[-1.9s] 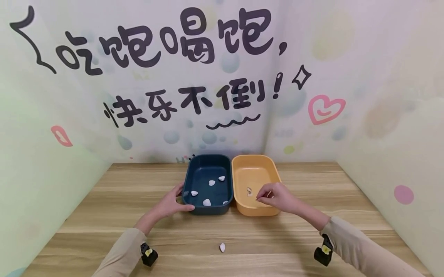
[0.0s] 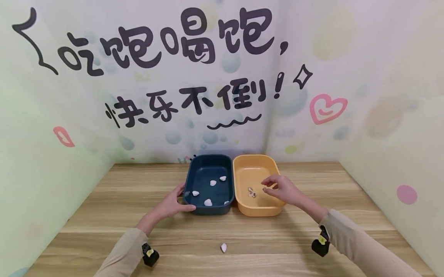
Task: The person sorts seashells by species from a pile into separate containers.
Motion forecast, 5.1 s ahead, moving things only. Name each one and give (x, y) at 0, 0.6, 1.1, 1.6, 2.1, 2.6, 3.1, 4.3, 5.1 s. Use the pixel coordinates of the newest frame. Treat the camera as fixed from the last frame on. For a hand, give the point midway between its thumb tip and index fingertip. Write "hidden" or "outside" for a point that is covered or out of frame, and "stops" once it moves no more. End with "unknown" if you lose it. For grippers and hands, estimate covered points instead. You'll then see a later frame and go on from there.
white pointed seashell: (223, 248) (223, 248) (223, 248) (223, 248) (223, 248) (223, 248) (222, 247) (231, 238) (245, 216)
right hand: (262, 188) (255, 191) (246, 199) (233, 217) (224, 234) (218, 245) (217, 247) (227, 236) (241, 214)

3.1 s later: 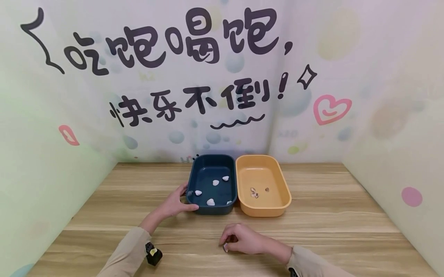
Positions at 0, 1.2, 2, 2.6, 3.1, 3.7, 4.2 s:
white pointed seashell: (226, 247) (235, 238) (248, 216) (256, 203) (262, 193) (264, 189) (267, 187)
right hand: (221, 246) (231, 236) (245, 214) (254, 201) (261, 192) (263, 187) (265, 183)

